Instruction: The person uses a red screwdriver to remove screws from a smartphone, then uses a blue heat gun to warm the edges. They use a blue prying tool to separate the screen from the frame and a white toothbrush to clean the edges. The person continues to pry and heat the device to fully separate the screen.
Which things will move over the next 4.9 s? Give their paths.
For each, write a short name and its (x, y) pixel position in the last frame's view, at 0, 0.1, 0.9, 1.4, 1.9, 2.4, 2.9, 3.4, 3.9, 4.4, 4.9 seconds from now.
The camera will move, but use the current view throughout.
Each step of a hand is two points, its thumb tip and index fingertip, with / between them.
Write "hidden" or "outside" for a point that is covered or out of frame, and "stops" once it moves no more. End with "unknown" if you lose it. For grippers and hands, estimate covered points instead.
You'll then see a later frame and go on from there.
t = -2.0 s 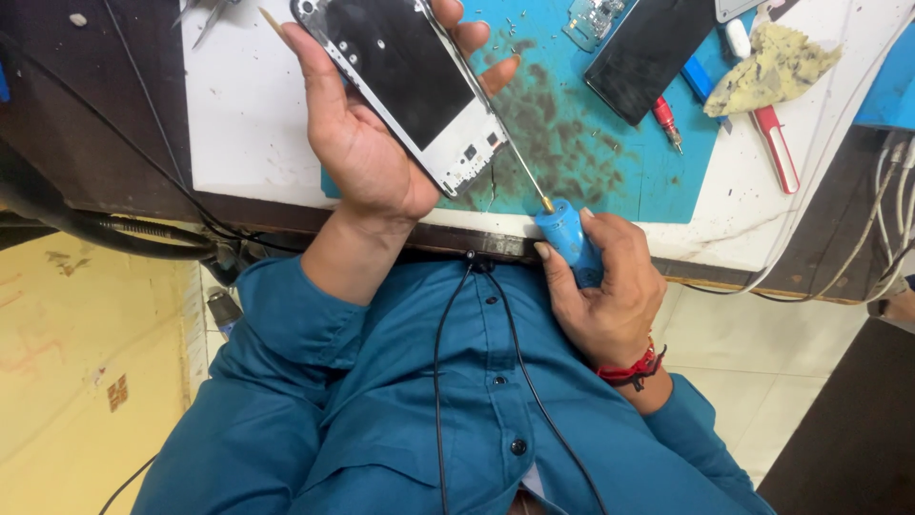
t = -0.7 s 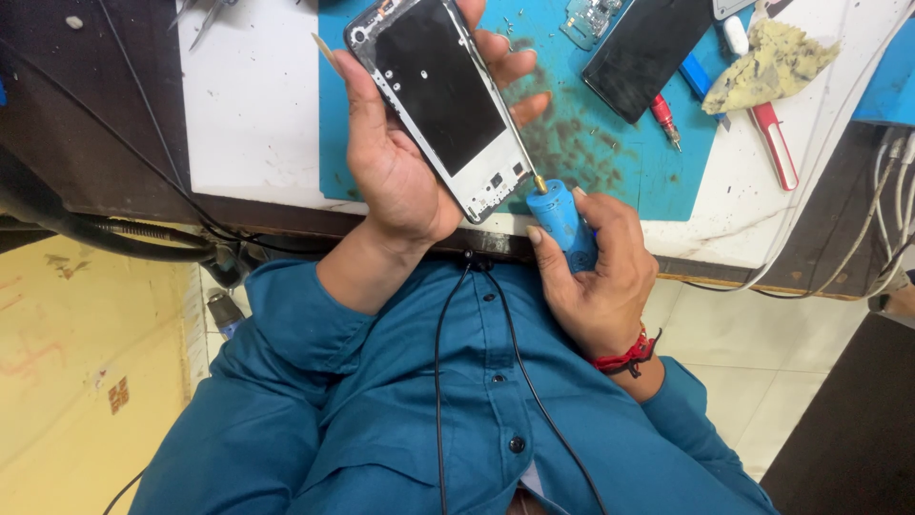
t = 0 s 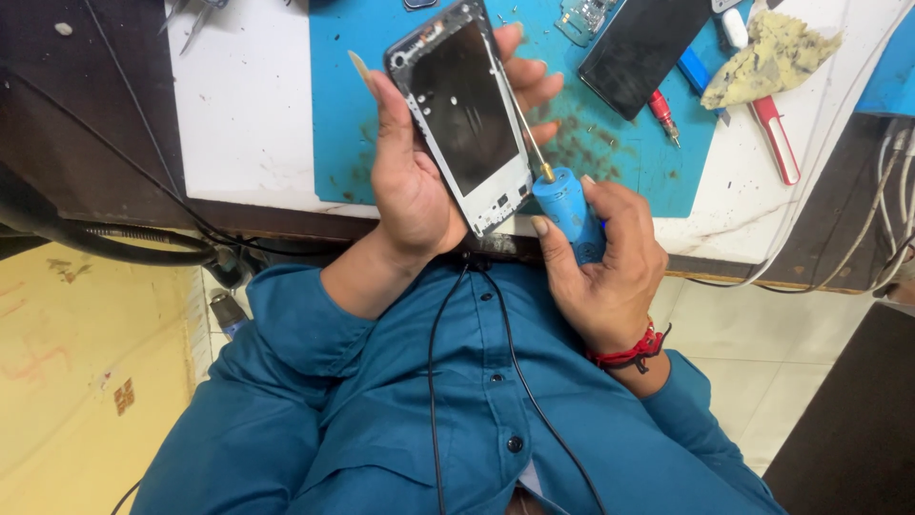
smartphone frame with white and black inner plate: (460, 114) (467, 120) (486, 137) (484, 132) (489, 136) (483, 143) (475, 141) (488, 170) (460, 118) stops
blue electric tool with metal rod tip: (569, 213) (571, 210) (574, 206) (569, 211) (562, 211) (546, 245) (529, 251) (593, 244) (526, 238) (504, 244) (514, 241)
left hand: (365, 83)/(498, 56) (375, 87)/(506, 62) (405, 104)/(531, 78) (399, 102)/(526, 74) (411, 125)/(522, 70) (454, 227)/(471, 57) (443, 225)/(456, 65) (520, 234)/(463, 81) (504, 177)/(422, 83) stops
right hand: (540, 218)/(587, 184) (541, 216)/(589, 180) (544, 211)/(593, 176) (539, 215)/(588, 179) (533, 217)/(578, 181) (525, 262)/(551, 211) (513, 271)/(532, 217) (582, 263)/(603, 211) (503, 254)/(535, 207) (480, 258)/(516, 211) (487, 254)/(529, 210)

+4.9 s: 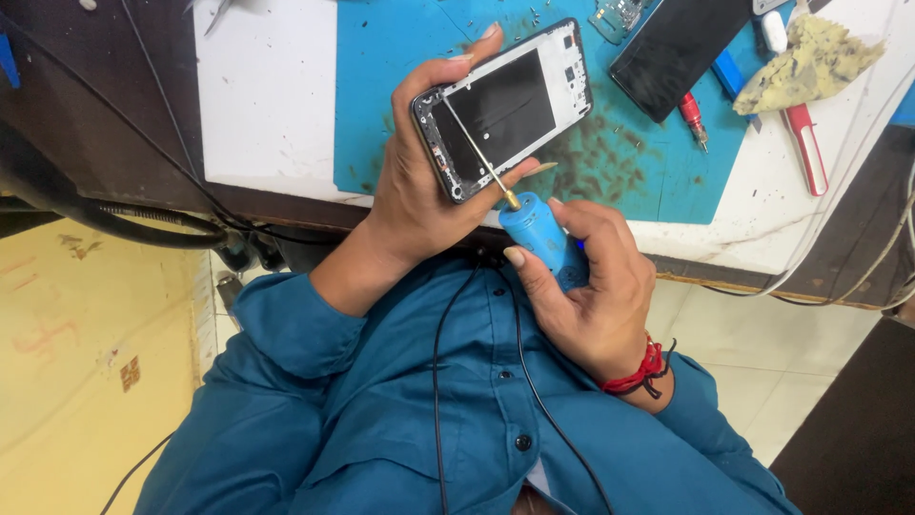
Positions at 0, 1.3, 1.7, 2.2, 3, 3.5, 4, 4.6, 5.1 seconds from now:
blue electric tool with metal rod tip: (540, 240) (536, 251) (537, 254) (539, 256) (550, 269) (546, 255) (540, 251) (592, 198) (630, 178)
right hand: (511, 252)/(558, 210) (506, 265)/(547, 220) (507, 269)/(548, 222) (508, 271)/(549, 224) (521, 285)/(560, 239) (518, 271)/(560, 223) (511, 267)/(553, 218) (563, 205)/(610, 167) (597, 177)/(645, 158)

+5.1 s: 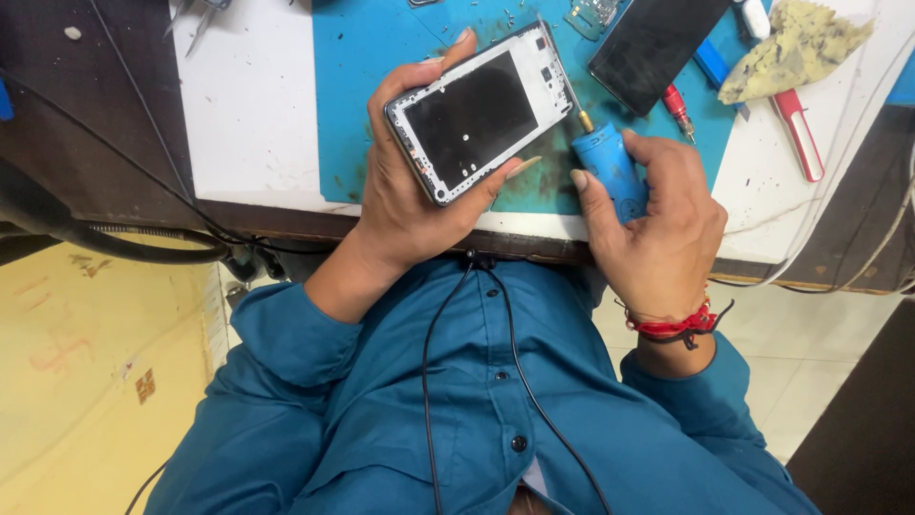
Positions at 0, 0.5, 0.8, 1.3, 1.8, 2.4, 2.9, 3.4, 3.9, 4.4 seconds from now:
smartphone frame with white and black inner plate: (480, 112) (475, 106) (471, 108) (476, 110) (473, 111) (470, 111) (479, 112) (474, 110) (462, 107) (312, 77)
blue electric tool with metal rod tip: (612, 175) (615, 181) (614, 187) (625, 209) (627, 231) (604, 252) (590, 263) (833, 143) (861, 133) (861, 133)
blue prying tool: (713, 64) (713, 64) (713, 64) (713, 64) (713, 64) (713, 64) (713, 64) (713, 64) (720, 73) (801, 71)
black phone screen panel: (656, 46) (656, 46) (656, 46) (656, 46) (656, 46) (656, 46) (656, 46) (656, 46) (656, 46) (732, 42)
left hand: (516, 168)/(436, 75) (516, 164)/(431, 69) (514, 163)/(426, 77) (515, 167)/(431, 79) (514, 172)/(431, 80) (513, 173)/(433, 70) (509, 171)/(436, 70) (508, 172)/(430, 74) (497, 170)/(408, 72) (390, 123)/(244, 65)
right hand: (580, 174)/(627, 153) (585, 180)/(631, 161) (582, 189)/(627, 165) (593, 210)/(638, 191) (599, 230)/(641, 209) (576, 259)/(615, 226) (565, 276)/(601, 237) (796, 161)/(869, 128) (717, 95)/(731, 77) (825, 96)/(826, 90)

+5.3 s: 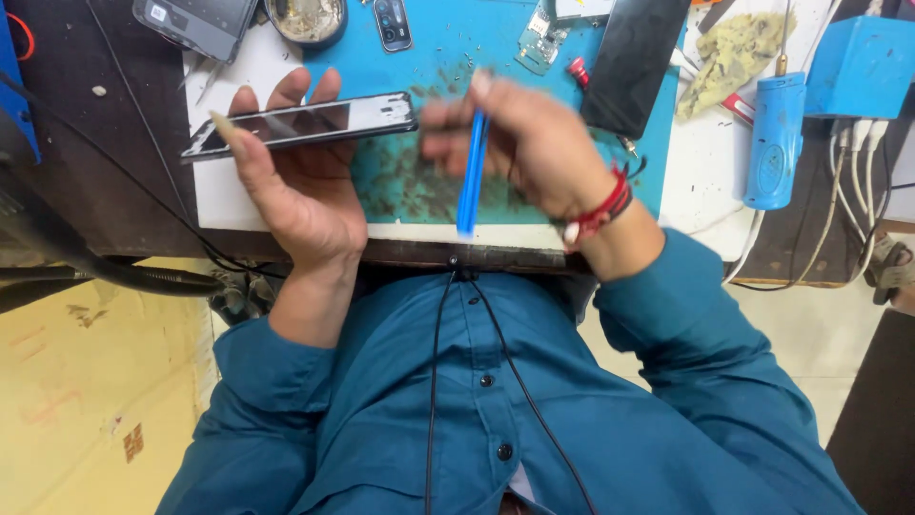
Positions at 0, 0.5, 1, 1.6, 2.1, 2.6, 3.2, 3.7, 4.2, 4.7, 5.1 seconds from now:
smartphone frame with white and black inner plate: (303, 124) (304, 133) (383, 126) (487, 157) (490, 182) stops
blue prying tool: (473, 164) (597, 166) (563, 163) (570, 127) (526, 95) (519, 101) (511, 107) (506, 109) (499, 104) (548, 109) (539, 192)
left hand: (237, 139)/(255, 94) (225, 127)/(292, 70) (379, 141)/(338, 72) (431, 263)/(434, 118) (427, 171)/(513, 182) (441, 179)/(516, 187) (442, 180)/(516, 186) (445, 181)/(517, 189) (444, 181)/(516, 187) (445, 179)/(517, 188) (445, 183)/(505, 184)
right hand: (492, 77)/(463, 97) (561, 99)/(555, 130) (537, 108)/(522, 134) (534, 98)/(512, 97) (526, 102)/(522, 65) (498, 100)/(493, 93) (487, 100)/(489, 93) (486, 107)/(482, 99) (484, 101)/(481, 97) (490, 106)/(478, 102) (482, 201)/(458, 182)

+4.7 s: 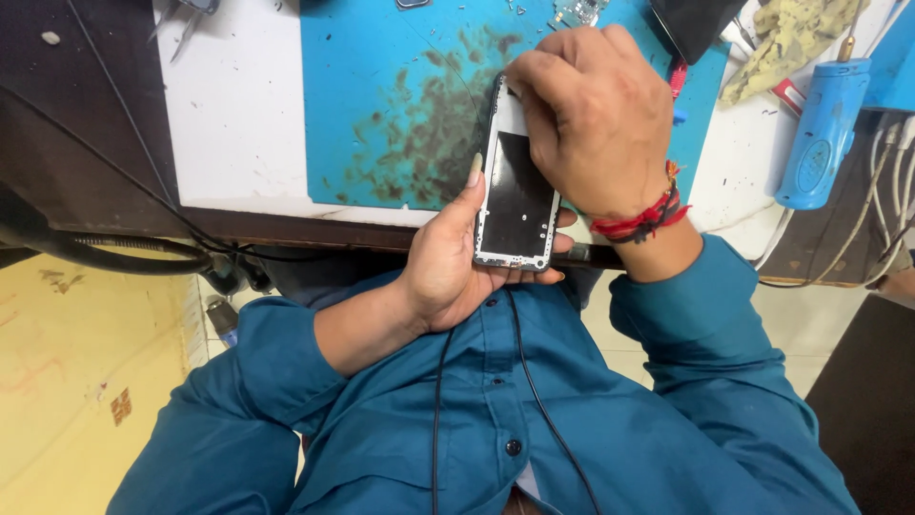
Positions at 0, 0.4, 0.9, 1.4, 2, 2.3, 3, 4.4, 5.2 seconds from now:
blue prying tool: (600, 100) (583, 198) (572, 143) (560, 88) (553, 91) (554, 88) hidden hidden hidden
right hand: (533, 91)/(520, 87) (517, 202)/(493, 181) (526, 193)/(513, 183) (528, 76)/(527, 70) (526, 81)/(528, 78) (527, 80)/(530, 77) (512, 102)/(512, 95) (532, 85)/(521, 81) (526, 90)/(517, 82)

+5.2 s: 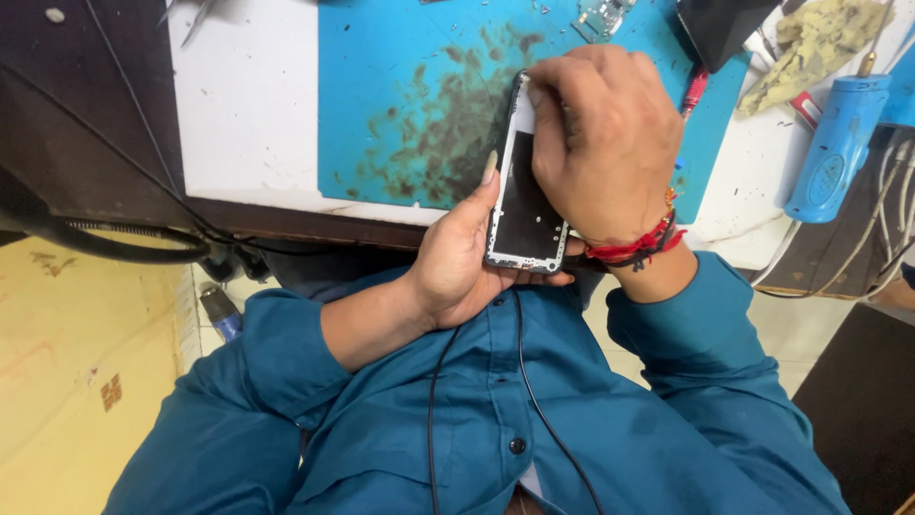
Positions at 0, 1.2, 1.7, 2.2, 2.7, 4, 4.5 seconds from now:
smartphone frame with white and black inner plate: (532, 176) (538, 164) (540, 170) (506, 125) (586, 239) (526, 208) (528, 207)
blue prying tool: hidden (591, 213) (599, 268) (643, 203) (734, 155) (558, 120) (556, 123)
left hand: (484, 168)/(562, 180) (483, 170)/(545, 177) (485, 178)/(545, 173) (480, 165)/(550, 132) (420, 162)/(583, 204) (479, 142)/(576, 164) (482, 145)/(569, 170)
right hand: (547, 93)/(539, 84) (527, 213)/(507, 195) (524, 287)/(491, 270) (598, 193)/(614, 158) (664, 171)/(651, 154) (533, 120)/(529, 109) (529, 124)/(522, 116)

